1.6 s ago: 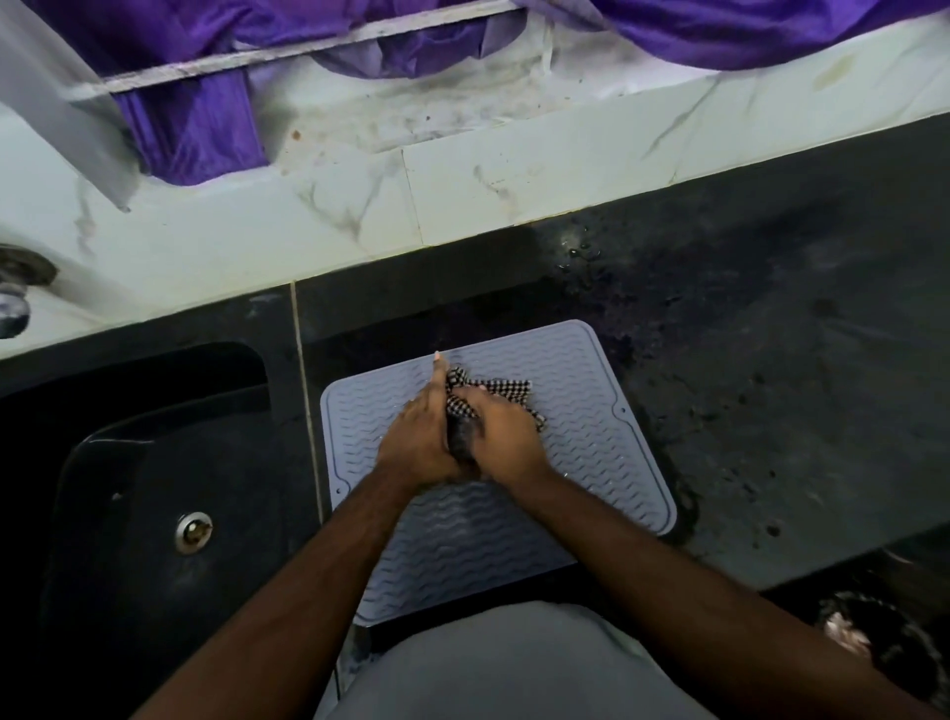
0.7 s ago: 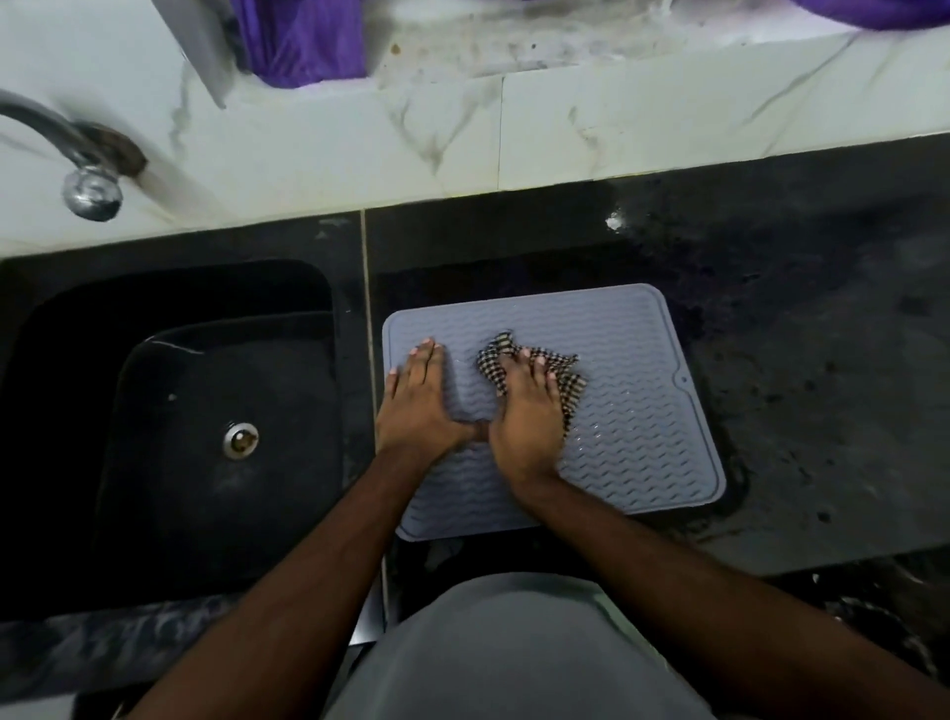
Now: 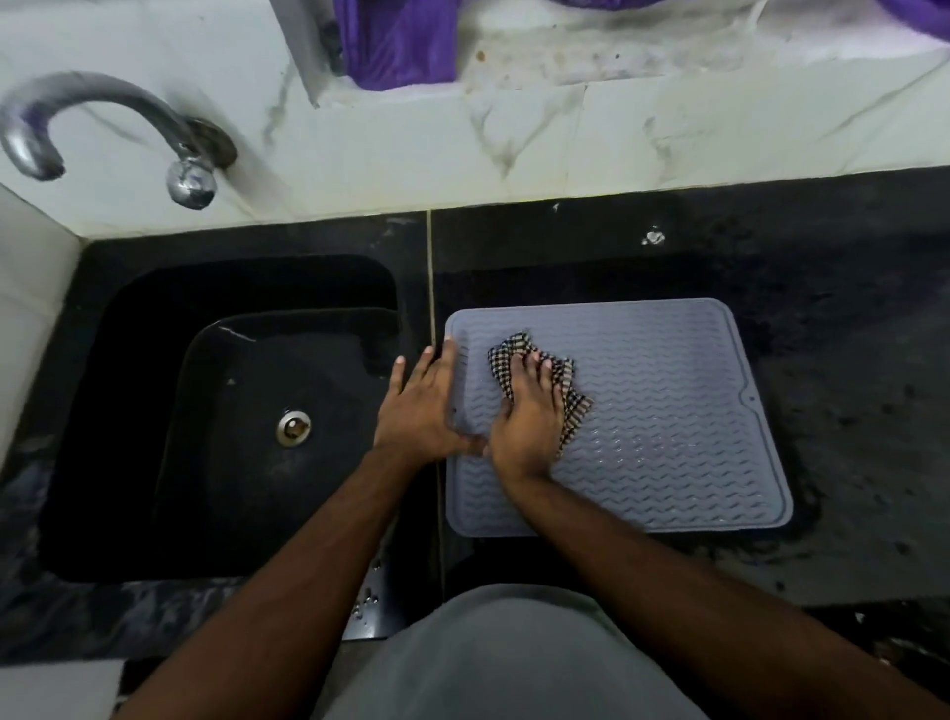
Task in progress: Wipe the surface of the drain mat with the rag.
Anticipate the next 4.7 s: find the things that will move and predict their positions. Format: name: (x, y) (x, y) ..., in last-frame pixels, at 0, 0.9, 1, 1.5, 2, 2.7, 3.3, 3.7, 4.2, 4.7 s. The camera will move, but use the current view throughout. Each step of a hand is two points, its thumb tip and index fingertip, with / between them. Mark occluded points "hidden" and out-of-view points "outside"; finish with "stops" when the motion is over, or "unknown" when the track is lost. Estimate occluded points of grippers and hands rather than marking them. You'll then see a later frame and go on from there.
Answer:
black and white checkered rag: (536, 380) (553, 374) (499, 376) (604, 382) (727, 379) (531, 418) (728, 410) (584, 419) (514, 441) (667, 444)
left hand: (499, 442)/(446, 337) (499, 448)/(453, 345) (499, 449)/(455, 345) (493, 449)/(456, 348) (499, 451)/(463, 349) (498, 453)/(464, 352) (500, 454)/(460, 363) (502, 453)/(462, 353) (478, 486)/(466, 357) (474, 487)/(467, 356)
right hand: (512, 398)/(524, 355) (574, 395)/(549, 357) (511, 407)/(485, 365) (605, 399)/(573, 370) (726, 400)/(709, 360) (530, 442)/(502, 414) (731, 436)/(717, 393) (561, 441)/(569, 399) (519, 481)/(481, 463) (700, 467)/(661, 478)

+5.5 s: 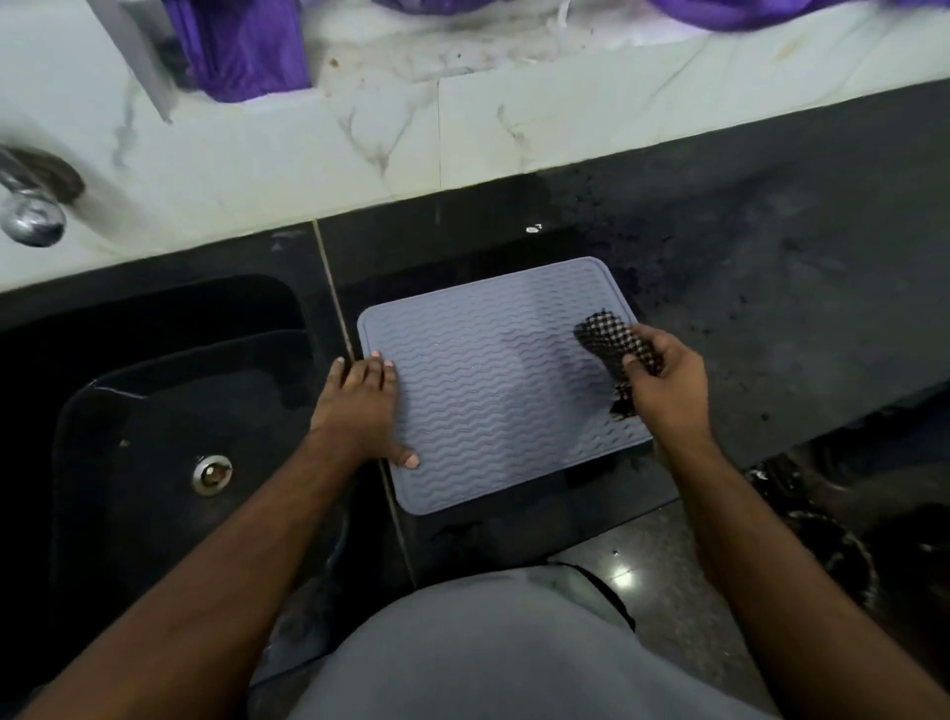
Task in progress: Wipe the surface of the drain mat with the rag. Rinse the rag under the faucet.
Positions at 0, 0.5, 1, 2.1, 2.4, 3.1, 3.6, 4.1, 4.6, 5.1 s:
black and white checkered rag: (619, 353) (616, 372) (591, 395) (322, 433) (312, 394) (358, 401) (394, 386) (281, 359) (21, 458) outside
left hand: (422, 460)/(387, 358) (413, 456)/(391, 400) (411, 489)/(396, 406) (289, 390)/(290, 397) (290, 353)/(273, 355) (359, 428)/(339, 371) (397, 411)/(379, 372) (306, 404)/(227, 294) (86, 454)/(143, 407) (46, 385)/outside
right hand: (627, 361)/(625, 331) (597, 400)/(640, 372) (544, 369)/(561, 373) (322, 371)/(302, 381) (344, 333)/(356, 309) (370, 404)/(378, 387) (402, 356)/(401, 351) (286, 331)/(282, 293) (95, 517)/outside outside

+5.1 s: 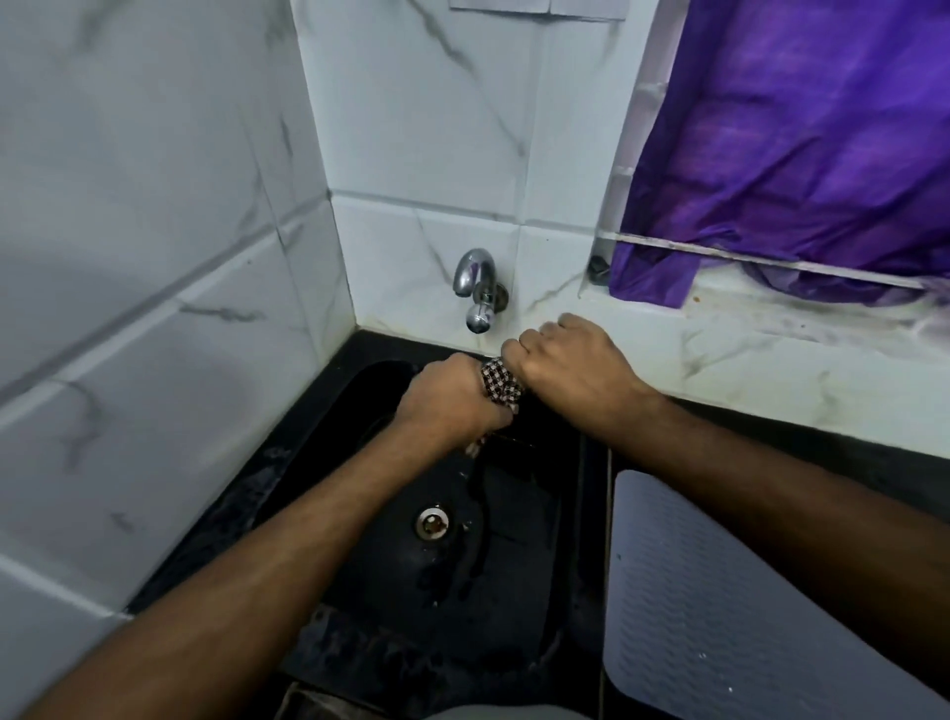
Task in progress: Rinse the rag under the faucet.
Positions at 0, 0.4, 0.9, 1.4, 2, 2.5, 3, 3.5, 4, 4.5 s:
black and white checkered rag: (497, 387) (500, 388) (503, 380) (486, 369) (491, 384) (488, 358) (460, 331) (445, 372) (458, 464) (510, 515)
left hand: (511, 418)/(484, 405) (492, 402)/(487, 360) (539, 423)/(532, 404) (467, 350)/(497, 309) (475, 372)/(490, 356) (501, 392)/(509, 381) (437, 319)/(450, 251) (438, 349)/(478, 320) (454, 471)/(450, 438) (503, 527)/(507, 493)
right hand: (532, 358)/(525, 356) (488, 425)/(515, 414) (532, 363)/(506, 318) (483, 385)/(498, 381) (462, 403)/(480, 405) (508, 385)/(490, 309) (464, 325)/(481, 298) (419, 405)/(449, 407) (440, 492)/(464, 474) (510, 544)/(522, 495)

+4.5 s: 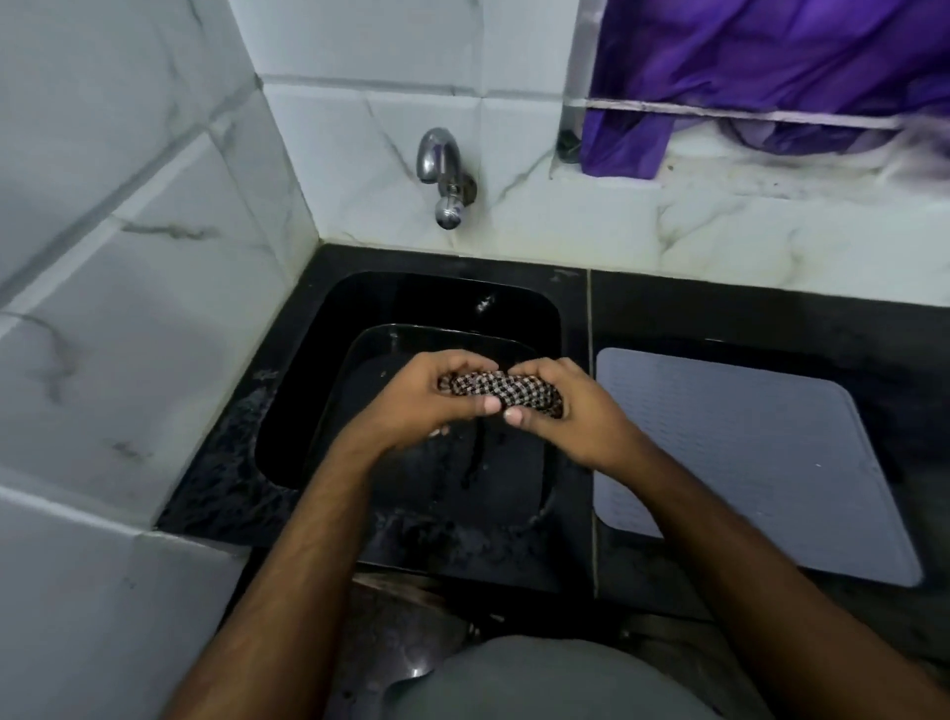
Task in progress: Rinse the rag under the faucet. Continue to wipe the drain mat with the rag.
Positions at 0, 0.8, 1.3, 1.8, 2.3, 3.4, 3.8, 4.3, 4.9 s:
black and white checkered rag: (502, 392) (703, 498) (786, 561) (722, 467) (661, 390) (836, 497) (882, 478) (786, 490) (810, 471)
left hand: (497, 402)/(496, 373) (664, 462)/(671, 460) (722, 513)/(683, 474) (705, 415)/(701, 410) (664, 333)/(620, 319) (701, 441)/(666, 393) (682, 511)/(663, 419) (681, 509)/(660, 418) (667, 518)/(651, 417)
right hand: (505, 416)/(511, 374) (742, 494)/(735, 469) (749, 496)/(769, 441) (783, 423)/(734, 436) (712, 310)/(701, 295) (846, 468)/(831, 467) (880, 511)/(899, 475) (726, 490)/(765, 464) (850, 466)/(829, 457)

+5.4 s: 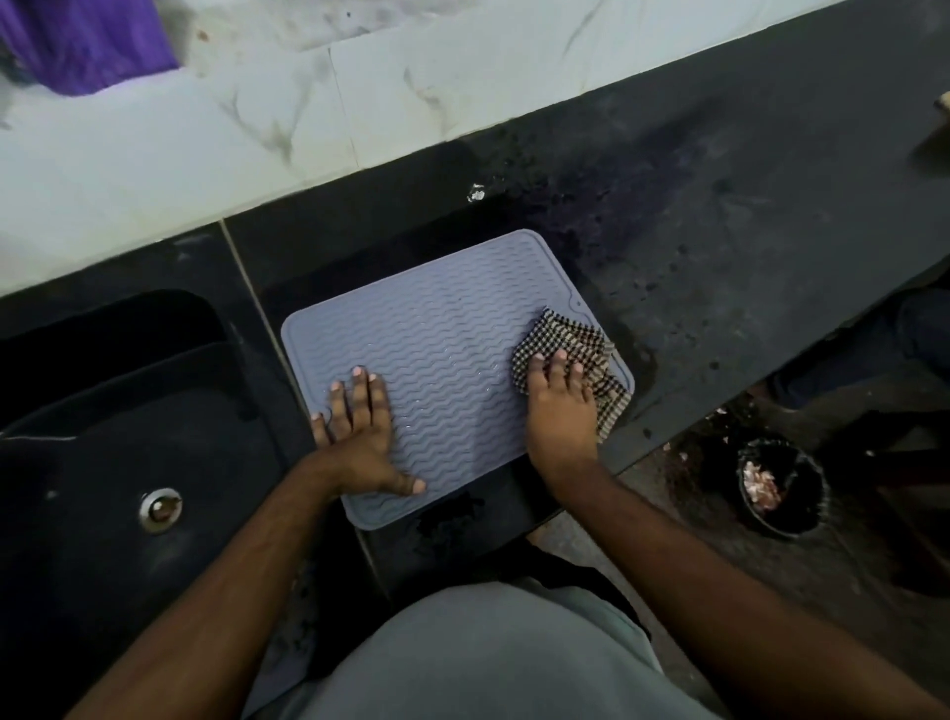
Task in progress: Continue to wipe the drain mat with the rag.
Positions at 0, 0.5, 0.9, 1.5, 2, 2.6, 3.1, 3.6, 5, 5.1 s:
black and white checkered rag: (568, 368) (444, 422) (516, 351) (469, 379) (387, 401) (380, 423) (431, 439) (390, 435) (479, 381) (492, 375)
left hand: (431, 492)/(371, 376) (424, 470)/(377, 371) (392, 484)/(345, 372) (380, 486)/(335, 371) (371, 485)/(323, 366) (359, 496)/(325, 365) (365, 501)/(334, 365) (386, 521)/(331, 397) (387, 530)/(336, 384) (387, 529)/(334, 384)
right hand: (543, 395)/(543, 355) (408, 447)/(409, 425) (534, 317)/(529, 303) (421, 402)/(434, 373) (336, 432)/(332, 408) (346, 475)/(334, 430) (447, 468)/(415, 470) (364, 498)/(358, 475) (508, 388)/(461, 411) (521, 373)/(472, 405)

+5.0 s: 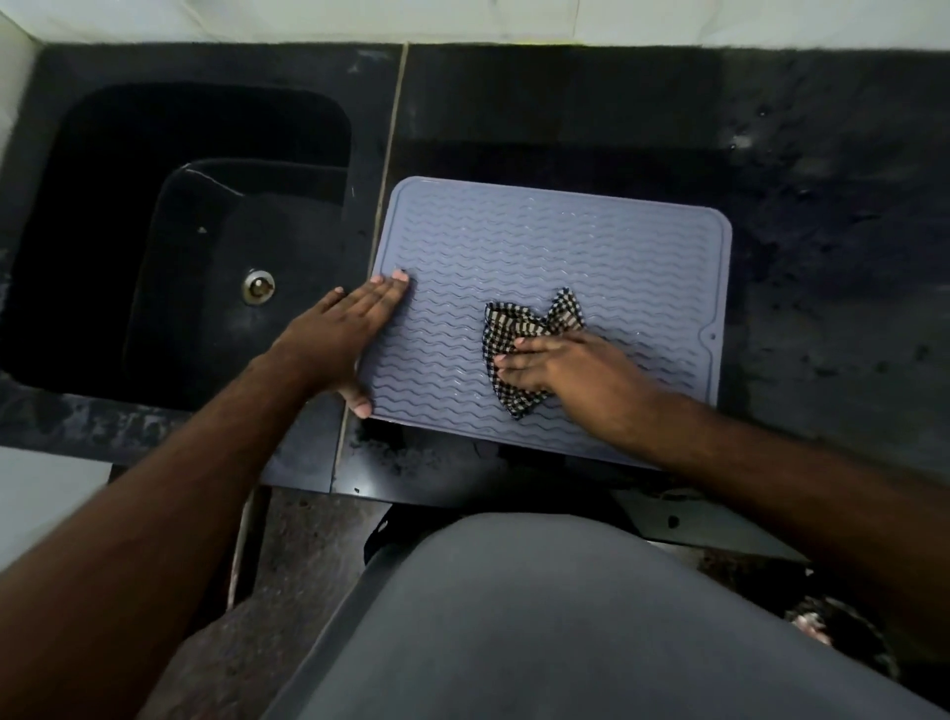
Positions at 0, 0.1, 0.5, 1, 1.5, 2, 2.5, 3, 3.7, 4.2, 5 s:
black and white checkered rag: (528, 350) (543, 353) (591, 360) (655, 377) (697, 403) (643, 402) (704, 325) (616, 361) (677, 352) (693, 365) (556, 348)
left hand: (366, 423)/(396, 270) (367, 422)/(396, 268) (361, 418)/(410, 275) (382, 350)/(409, 272) (392, 343)/(403, 268) (373, 380)/(404, 281) (380, 347)/(409, 277) (372, 363)/(411, 278) (364, 407)/(410, 276) (368, 399)/(415, 276) (374, 407)/(413, 274)
right hand: (553, 376)/(492, 367) (573, 371)/(506, 369) (605, 391)/(544, 375) (654, 412)/(611, 392) (697, 439)/(672, 392) (699, 366)/(680, 354) (742, 363)/(781, 305) (591, 400)/(600, 377) (698, 341)/(700, 344) (647, 389)/(685, 347) (507, 365)/(544, 330)

